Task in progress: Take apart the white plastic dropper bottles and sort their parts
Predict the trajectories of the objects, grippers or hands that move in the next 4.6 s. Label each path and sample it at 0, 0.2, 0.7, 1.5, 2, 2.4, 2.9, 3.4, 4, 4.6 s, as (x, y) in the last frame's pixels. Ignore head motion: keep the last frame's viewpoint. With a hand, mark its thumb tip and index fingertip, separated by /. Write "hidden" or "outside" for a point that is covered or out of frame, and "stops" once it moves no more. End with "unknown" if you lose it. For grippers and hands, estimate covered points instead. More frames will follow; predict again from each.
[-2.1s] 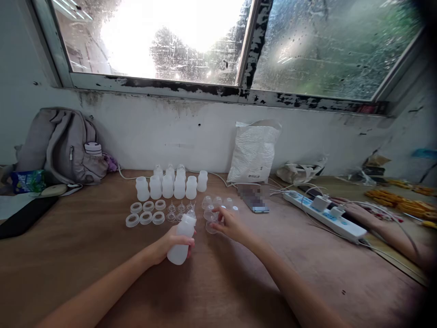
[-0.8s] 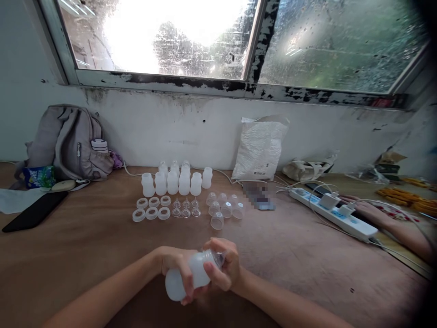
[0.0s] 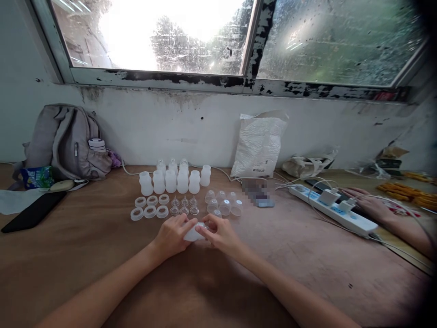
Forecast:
white plastic bottle body: (191, 233) (190, 232) (190, 231) (188, 224) (173, 215) (184, 213) (199, 150) (195, 170) stops
white screw ring: (201, 230) (201, 229) (202, 229) (202, 221) (199, 229) (192, 240) (190, 240) (189, 234) (184, 226) (187, 234)
clear nipple tip: (208, 227) (209, 228) (209, 225) (209, 221) (201, 228) (192, 237) (190, 237) (189, 231) (184, 226) (192, 234)
left hand: (191, 233)/(196, 221) (192, 235)/(193, 222) (191, 237)/(195, 221) (190, 231)/(192, 214) (178, 210)/(182, 211) (188, 222)/(186, 200) (191, 232)/(191, 220) (193, 246)/(192, 228) (188, 234)/(185, 222) (191, 238)/(191, 230)
right hand: (198, 226)/(201, 228) (197, 227)/(202, 230) (202, 223)/(197, 220) (200, 226)/(201, 216) (202, 236)/(195, 225) (198, 215)/(197, 207) (209, 149)/(206, 150) (194, 164)/(194, 162) (200, 163)/(193, 161) (196, 235)/(193, 231)

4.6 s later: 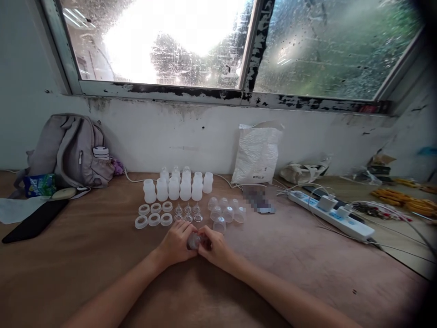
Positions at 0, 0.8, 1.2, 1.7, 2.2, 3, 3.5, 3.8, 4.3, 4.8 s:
white screw ring: (193, 241) (186, 233) (180, 229) stops
clear nipple tip: (198, 241) (208, 232) (215, 230) (224, 238) (230, 223) (230, 223) (230, 226) stops
white plastic bottle body: (186, 176) (186, 176) (186, 176) (186, 176) (186, 176) (186, 176) (186, 176) (187, 177) (190, 162) (197, 228)
white screw ring: (186, 171) (186, 171) (186, 171) (186, 171) (186, 171) (186, 171) (186, 165) (186, 161) (186, 151) (194, 219)
clear dome cap: (186, 169) (186, 169) (186, 169) (186, 169) (186, 169) (186, 169) (186, 169) (186, 162) (184, 147) (192, 215)
left hand: (197, 246)/(197, 237) (191, 239)/(194, 227) (182, 231)/(183, 222) (180, 229)/(177, 226) (180, 228)/(179, 225) (180, 225)/(181, 220) (186, 177)/(185, 174) (192, 170)/(184, 169) (192, 150)/(184, 146) (196, 226)/(196, 211)
right hand: (202, 243)/(199, 238) (207, 236)/(206, 230) (213, 233)/(213, 228) (220, 237)/(221, 237) (232, 225)/(231, 220) (230, 226)/(229, 222) (231, 221)/(231, 220) (234, 219)/(233, 218) (239, 216)/(236, 216) (194, 245)/(195, 232)

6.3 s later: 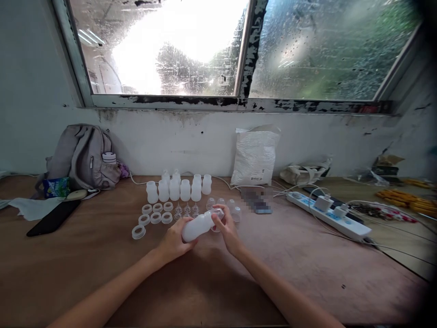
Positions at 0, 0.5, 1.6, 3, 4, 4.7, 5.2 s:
clear nipple tip: (227, 226) (227, 226) (227, 226) (177, 224) stops
white plastic bottle body: (194, 229) (190, 236) (176, 220) (145, 200) (161, 207) (176, 223) (187, 236)
white screw ring: (208, 220) (209, 232) (189, 211) (150, 187) (170, 197) (192, 216) (202, 228)
clear nipple tip: (215, 216) hidden (196, 207) (154, 180) (174, 192) (199, 213) (209, 225)
clear dome cap: (216, 216) (216, 232) (238, 198) (209, 246) (227, 229) (228, 224) (228, 224)
left hand: (196, 240)/(196, 222) (195, 243)/(189, 229) (173, 213)/(175, 217) (139, 197)/(145, 198) (155, 203)/(158, 206) (177, 218)/(177, 219) (182, 226)/(182, 235)
right hand: (212, 215)/(213, 210) (209, 216)/(213, 232) (238, 195)/(243, 192) (180, 221)/(176, 223) (228, 232)/(228, 222) (192, 215)/(194, 217) (198, 218)/(205, 230)

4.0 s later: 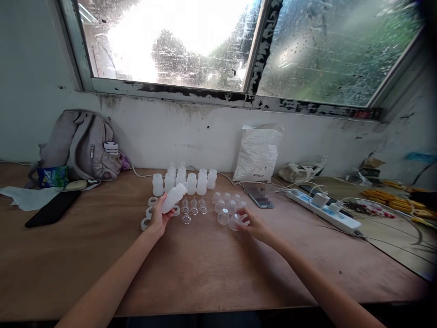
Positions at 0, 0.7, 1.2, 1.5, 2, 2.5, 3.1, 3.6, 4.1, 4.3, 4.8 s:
white plastic bottle body: (171, 200) (189, 215) (201, 228) (201, 230) (191, 214) (190, 218) (189, 217) (191, 216) (186, 207) (189, 208) (209, 165)
white screw ring: (181, 190) (205, 209) (215, 221) (216, 226) (207, 211) (205, 217) (206, 216) (210, 214) (206, 221) (206, 226) (206, 227)
clear nipple tip: (185, 185) (211, 206) (222, 218) (224, 222) (214, 210) (212, 216) (213, 216) (217, 213) (209, 220) (207, 223) (206, 224)
left hand: (167, 195)/(169, 198) (191, 210)/(189, 211) (196, 217)/(196, 226) (198, 219)/(199, 229) (191, 209)/(191, 212) (191, 223)/(190, 212) (191, 215)/(188, 211) (191, 210)/(188, 210) (183, 203)/(181, 204) (187, 206)/(183, 203) (181, 203)/(174, 197)
right hand: (236, 224)/(236, 215) (206, 207)/(206, 210) (213, 210)/(219, 221) (215, 213)/(221, 225) (211, 213)/(212, 204) (210, 210)/(206, 213) (212, 213)/(206, 211) (212, 219)/(210, 207) (207, 227)/(205, 216) (205, 223)/(204, 211) (220, 167)/(218, 169)

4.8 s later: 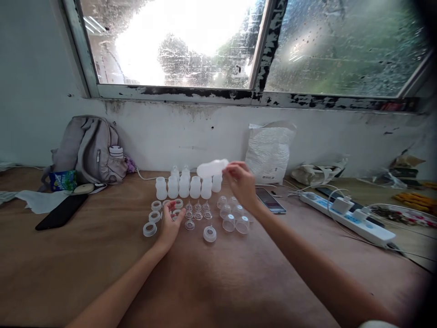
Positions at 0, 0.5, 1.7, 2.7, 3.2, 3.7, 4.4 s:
white plastic bottle body: (212, 169) (197, 167) (197, 175) stops
white screw ring: (210, 235) (210, 235) (205, 235) (174, 235) (163, 228) stops
clear nipple tip: (210, 232) (210, 232) (209, 233) (201, 223) (200, 223) (201, 222) (204, 220)
white plastic bottle body: (186, 175) (186, 175) (186, 175) (186, 175) (186, 175) (186, 175) (188, 164)
white screw ring with clear nipple: (186, 170) (186, 170) (186, 170) (186, 170) (186, 170) (186, 170) (187, 154)
clear dome cap: (186, 167) (186, 167) (186, 167) (186, 167) (186, 167) (186, 167) (185, 149)
left hand: (183, 209)/(176, 202) (179, 209)/(179, 203) (205, 245)/(206, 229) (178, 240)/(178, 227) (166, 229)/(166, 220) (179, 189)/(179, 183) (193, 154)/(185, 152)
right hand: (223, 171)/(222, 172) (201, 161)/(199, 164) (206, 237)/(207, 232) (201, 229)/(199, 218) (204, 226)/(201, 218) stops

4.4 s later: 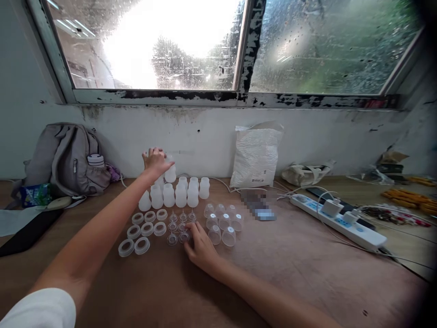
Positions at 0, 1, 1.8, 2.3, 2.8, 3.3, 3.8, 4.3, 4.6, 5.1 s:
white plastic bottle body: (169, 172) hidden (193, 230) (190, 202) (182, 224) (172, 251) (171, 252) (171, 259) (177, 253) (180, 295)
white screw ring with clear nipple: (168, 162) (192, 214) (187, 203) (181, 208) (177, 212) (173, 236) (172, 235) (172, 240) (178, 237) (187, 269)
clear dome cap: (167, 157) (193, 200) (187, 194) (176, 186) (136, 173) (152, 162) (196, 195) (247, 231) (242, 240) (239, 248)
left hand: (174, 161)/(167, 160) (202, 198)/(206, 189) (198, 187)/(194, 184) (181, 176)/(174, 178) (131, 160)/(130, 164) (154, 156)/(157, 153) (209, 208)/(209, 185) (183, 241)/(181, 214) (189, 258)/(185, 235) (196, 299)/(194, 289)

